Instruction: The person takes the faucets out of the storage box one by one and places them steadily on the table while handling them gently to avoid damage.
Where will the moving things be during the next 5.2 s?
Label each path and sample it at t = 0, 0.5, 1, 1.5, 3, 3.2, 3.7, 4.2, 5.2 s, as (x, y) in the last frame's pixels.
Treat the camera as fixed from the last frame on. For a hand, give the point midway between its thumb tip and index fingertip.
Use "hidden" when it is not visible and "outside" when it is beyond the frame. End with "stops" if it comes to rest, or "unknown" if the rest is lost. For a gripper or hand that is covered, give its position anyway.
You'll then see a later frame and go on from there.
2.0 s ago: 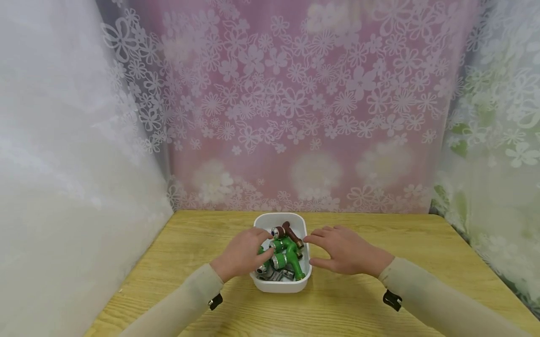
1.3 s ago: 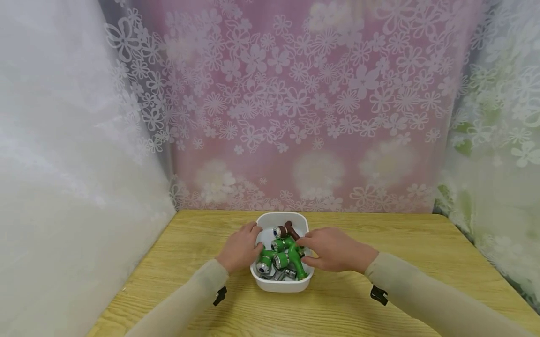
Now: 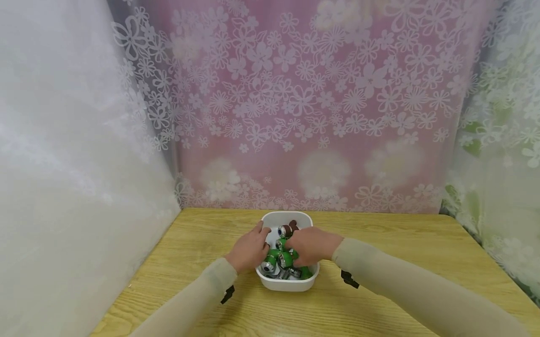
green faucet: (294, 260) (294, 260) (294, 259) (291, 248) (335, 234) (335, 234) (334, 238) (331, 242) (327, 241)
right hand: (298, 260) (300, 261) (300, 260) (296, 247) (337, 234) (337, 236) (337, 240) (333, 241) (327, 240)

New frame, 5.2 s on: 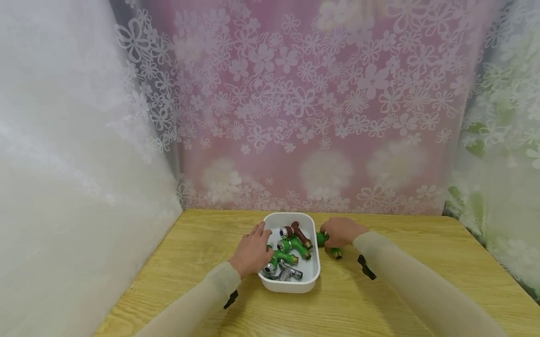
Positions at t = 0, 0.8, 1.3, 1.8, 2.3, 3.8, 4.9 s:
brown faucet: (296, 232) (296, 232) (296, 232) (295, 234) (296, 234) (314, 225) (357, 237)
right hand: (329, 241) (320, 229) (298, 226) (291, 231) (291, 235) (305, 227) (347, 238)

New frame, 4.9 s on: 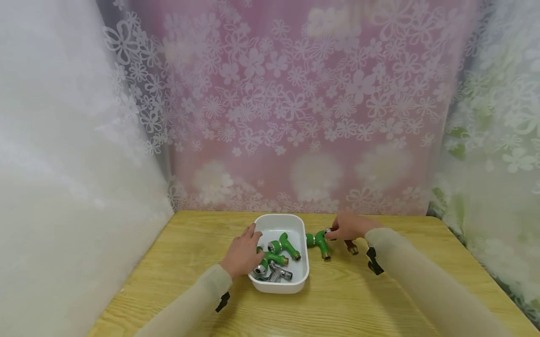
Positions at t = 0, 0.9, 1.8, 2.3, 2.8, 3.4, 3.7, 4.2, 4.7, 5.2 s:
right hand: (336, 239) (338, 243) (339, 241) (339, 240) (340, 241) (339, 237) (333, 231) (312, 228) (290, 229) (280, 235)

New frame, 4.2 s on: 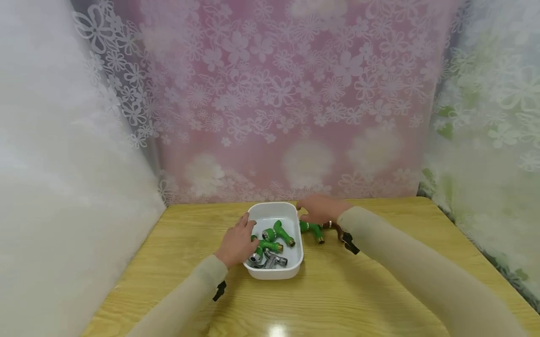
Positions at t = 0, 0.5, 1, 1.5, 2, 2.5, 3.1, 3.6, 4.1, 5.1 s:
green faucet: (279, 232) (279, 232) (279, 232) (279, 234) (279, 235) (277, 231) (278, 222) (290, 219) (301, 215) (339, 220)
right hand: (304, 216) (283, 217) (273, 225) (274, 232) (275, 235) (271, 232) (271, 224) (283, 221) (298, 218) (339, 220)

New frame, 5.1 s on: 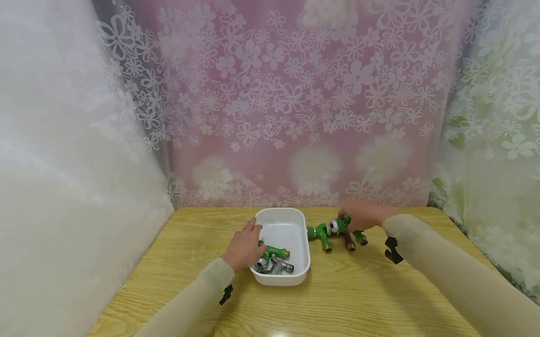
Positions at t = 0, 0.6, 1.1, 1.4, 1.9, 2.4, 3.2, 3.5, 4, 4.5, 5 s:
green faucet: (348, 227) (365, 228) (371, 231) (368, 232) stops
right hand: (348, 227) (363, 230) (370, 231) (369, 232) (366, 230) (366, 229) (352, 228) (335, 229) (303, 233) (286, 240) (277, 244)

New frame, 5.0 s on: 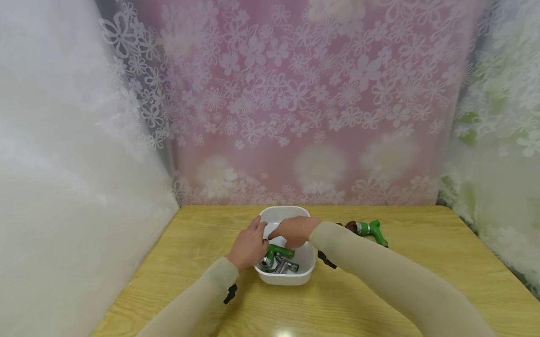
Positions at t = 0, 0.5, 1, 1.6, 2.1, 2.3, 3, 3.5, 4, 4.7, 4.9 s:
green faucet: (274, 251) (275, 250) (276, 251) (281, 247) (283, 247) (283, 245) (286, 238) (296, 231) (324, 223) (358, 220) (366, 219)
right hand: (282, 243) (279, 247) (275, 248) (280, 246) (283, 246) (284, 245) (286, 238) (296, 232) (323, 222) (355, 219) (364, 218)

